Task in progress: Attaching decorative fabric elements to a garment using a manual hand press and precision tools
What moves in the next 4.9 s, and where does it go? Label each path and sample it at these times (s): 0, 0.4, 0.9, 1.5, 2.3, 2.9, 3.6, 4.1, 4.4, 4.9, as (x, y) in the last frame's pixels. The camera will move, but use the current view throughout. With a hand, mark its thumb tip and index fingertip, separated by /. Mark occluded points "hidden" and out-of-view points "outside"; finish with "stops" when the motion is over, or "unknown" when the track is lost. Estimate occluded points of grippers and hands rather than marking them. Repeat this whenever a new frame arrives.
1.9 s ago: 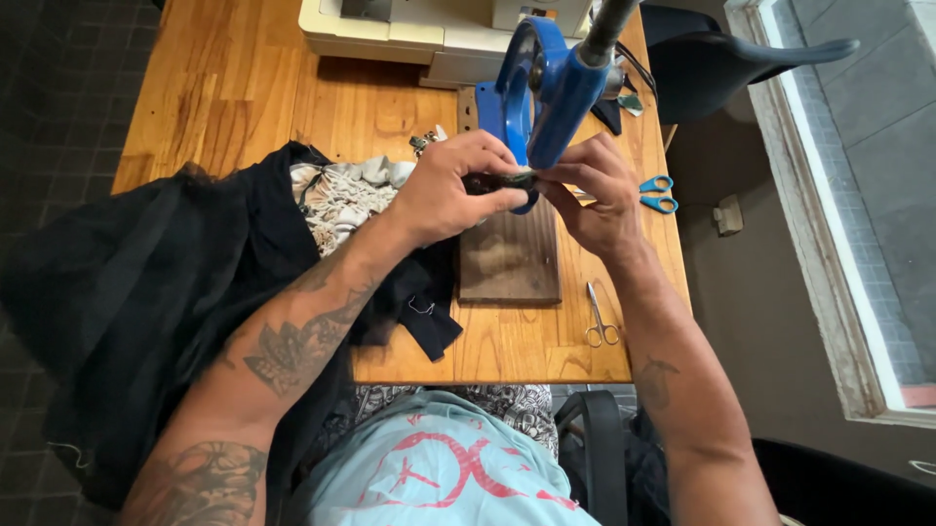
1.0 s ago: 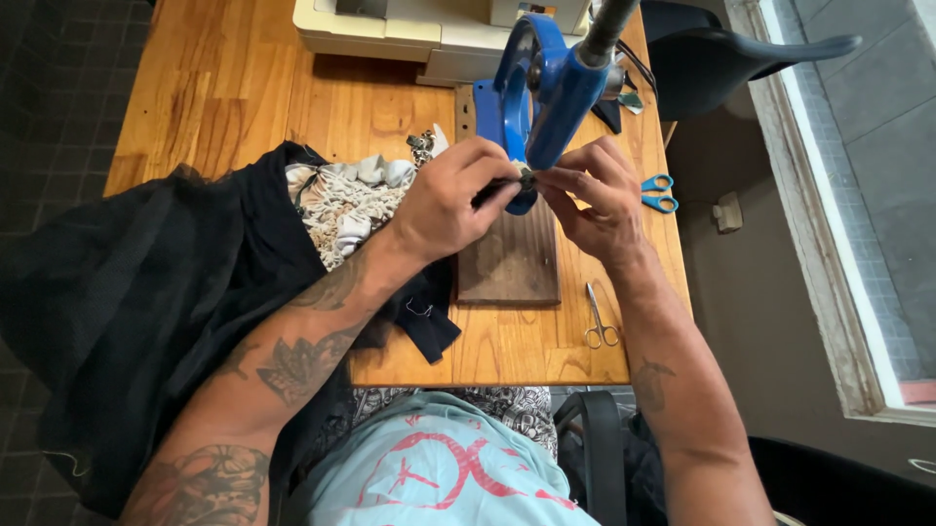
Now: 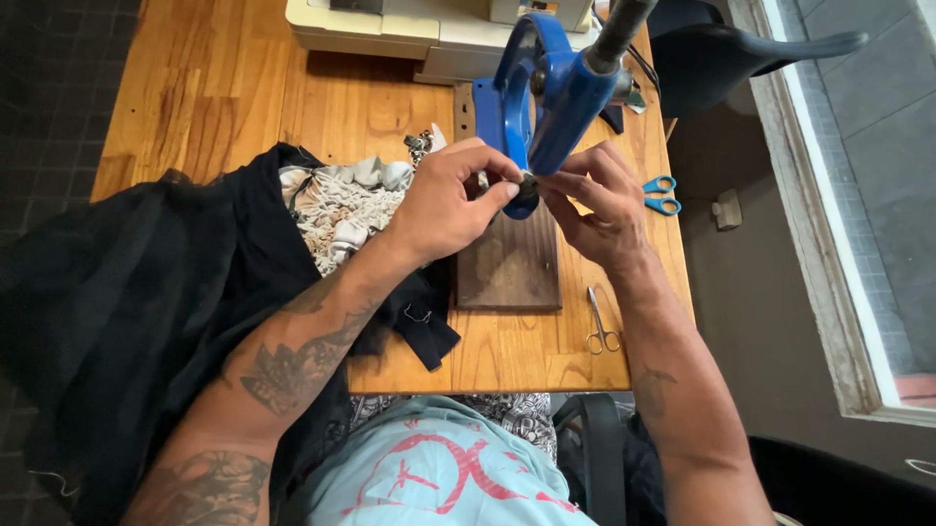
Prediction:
dark green fabric strip: (519, 186) (508, 182) (511, 182) (516, 181) (503, 171) (524, 179) (528, 178) (529, 178) (528, 179) (516, 175)
left hand: (512, 185)/(519, 176) (509, 201)/(514, 169) (518, 190)/(518, 171) (524, 186)/(524, 171) (515, 168)/(514, 156) (517, 169)/(507, 176) (513, 176)/(518, 172) (529, 192)/(510, 194) (528, 188)/(516, 184) (529, 194)/(532, 178)
right hand: (540, 179)/(533, 178) (540, 177)/(532, 177) (540, 177)/(534, 176) (529, 183)/(539, 179) (530, 151)/(542, 166) (542, 178)/(548, 169) stops

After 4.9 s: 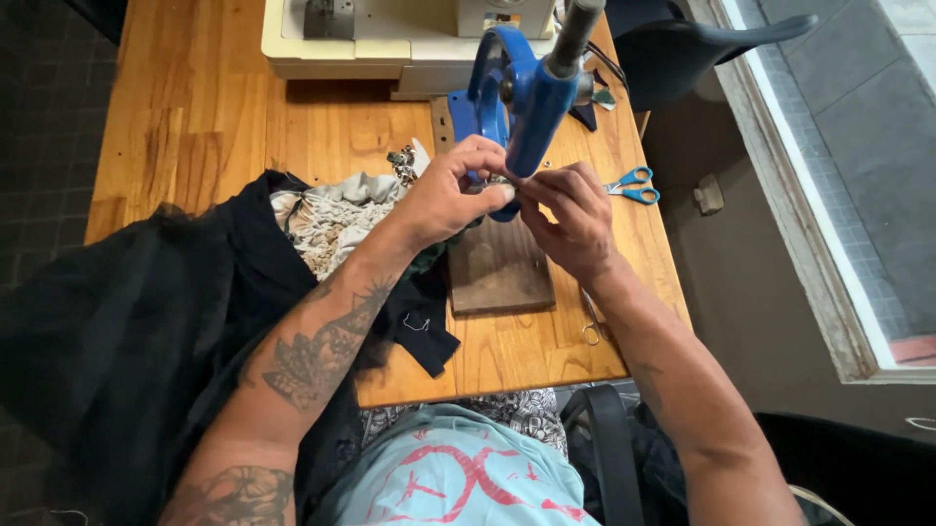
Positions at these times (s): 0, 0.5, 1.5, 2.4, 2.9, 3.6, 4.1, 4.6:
small silver scissors: (594, 319) (587, 306) (513, 454) (535, 217) (523, 204) stops
right hand: (524, 184)/(520, 181) (569, 308)/(586, 285) (520, 449)/(524, 457) (568, 221)/(541, 220) (551, 206)/(530, 201) (532, 235)/(525, 210) (525, 241)/(524, 208) (538, 232)/(530, 202)

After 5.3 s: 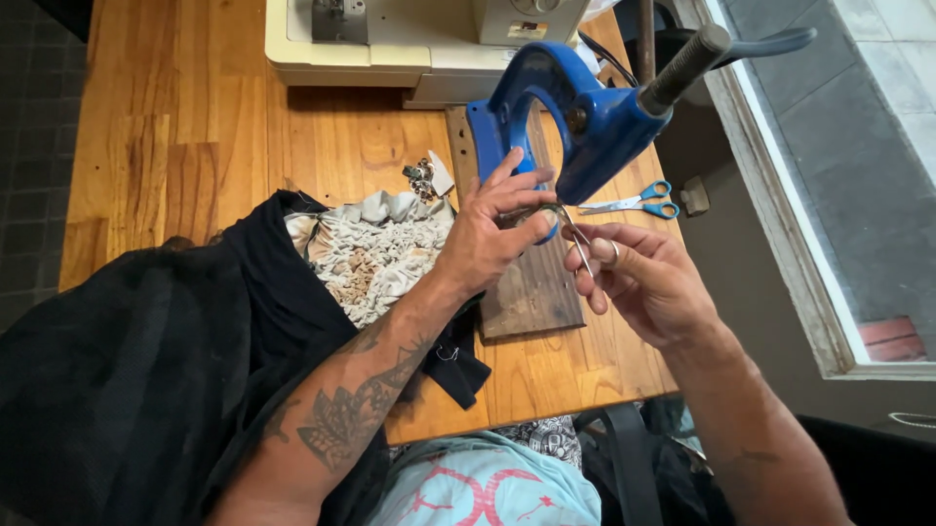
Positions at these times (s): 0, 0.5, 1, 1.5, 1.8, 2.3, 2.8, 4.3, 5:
right hand: (597, 246)/(574, 233) (583, 249)/(568, 234) (563, 269)/(561, 237) (568, 267)/(560, 237) (572, 264)/(561, 236) (576, 268)/(557, 235) (596, 269)/(590, 248) (607, 245)/(578, 234) (569, 270)/(560, 249)

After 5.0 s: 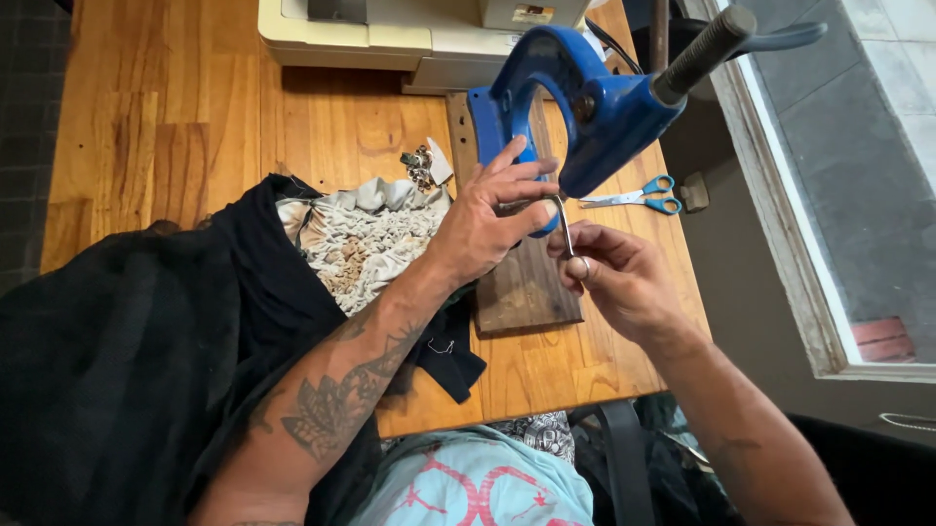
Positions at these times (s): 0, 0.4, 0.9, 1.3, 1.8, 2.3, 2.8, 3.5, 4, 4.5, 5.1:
small silver scissors: (566, 234) (562, 234) (562, 235) (563, 234) (563, 233) (559, 233) (573, 237) (586, 233) (581, 234) (594, 226) (586, 226)
right hand: (571, 266)/(563, 243) (566, 263)/(553, 241) (560, 263)/(551, 240) (566, 263)/(553, 242) (560, 261)/(555, 240) (563, 264)/(549, 244) (581, 265)/(567, 243) (605, 238)/(590, 250) (593, 262)/(590, 254) (612, 248)/(605, 260) (606, 235)/(585, 243)

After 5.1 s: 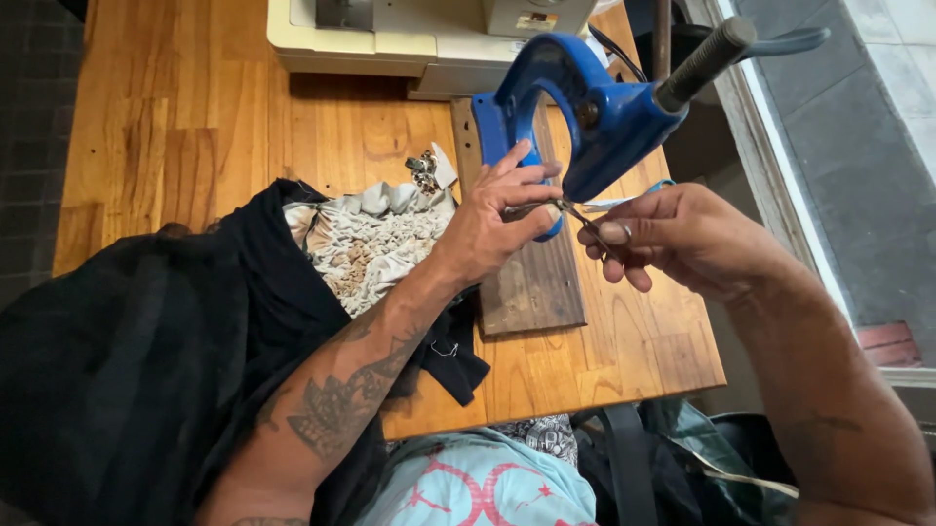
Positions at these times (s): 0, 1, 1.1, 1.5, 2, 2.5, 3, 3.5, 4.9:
small silver scissors: (589, 226) (565, 238) (564, 238) (564, 237) (575, 238) (575, 232) (579, 226) (573, 225) (624, 285)
right hand: (609, 236)/(589, 244) (558, 263)/(553, 243) (556, 263)/(553, 241) (561, 261)/(557, 238) (595, 261)/(568, 247) (600, 245)/(571, 247) (608, 230)/(580, 241) (578, 238)/(570, 224) (567, 204)/(566, 202)

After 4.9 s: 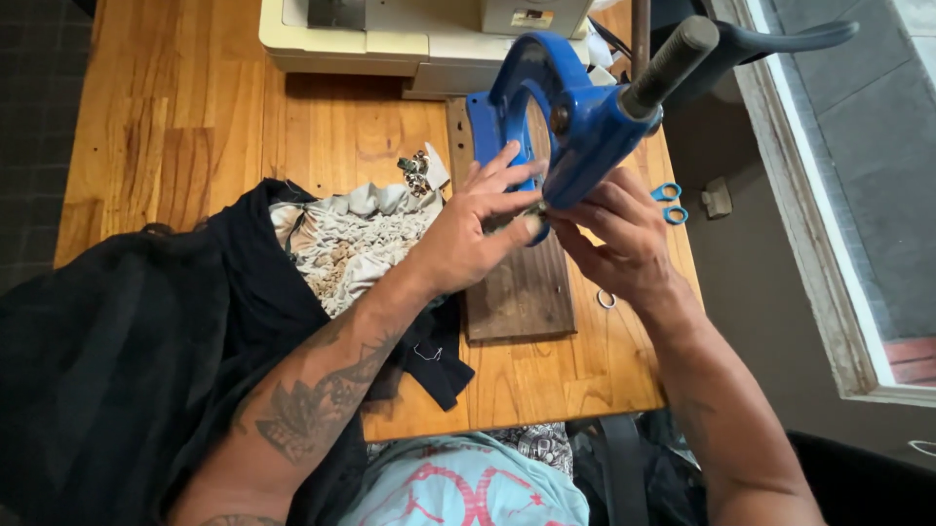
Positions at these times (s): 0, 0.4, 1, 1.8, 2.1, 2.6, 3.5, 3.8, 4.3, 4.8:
dark green fabric strip: (515, 216) (538, 208) (538, 206) (540, 203) (542, 204) (545, 207) (543, 214) (544, 208) (543, 209) (514, 215)
left hand: (542, 226)/(555, 192) (538, 217)/(539, 215) (536, 214)/(537, 217) (536, 219)/(540, 215) (533, 218)/(542, 213) (544, 214)/(547, 211) (538, 214)/(545, 214) (537, 216)/(547, 218) (541, 211)/(544, 218) (543, 216)/(539, 202)

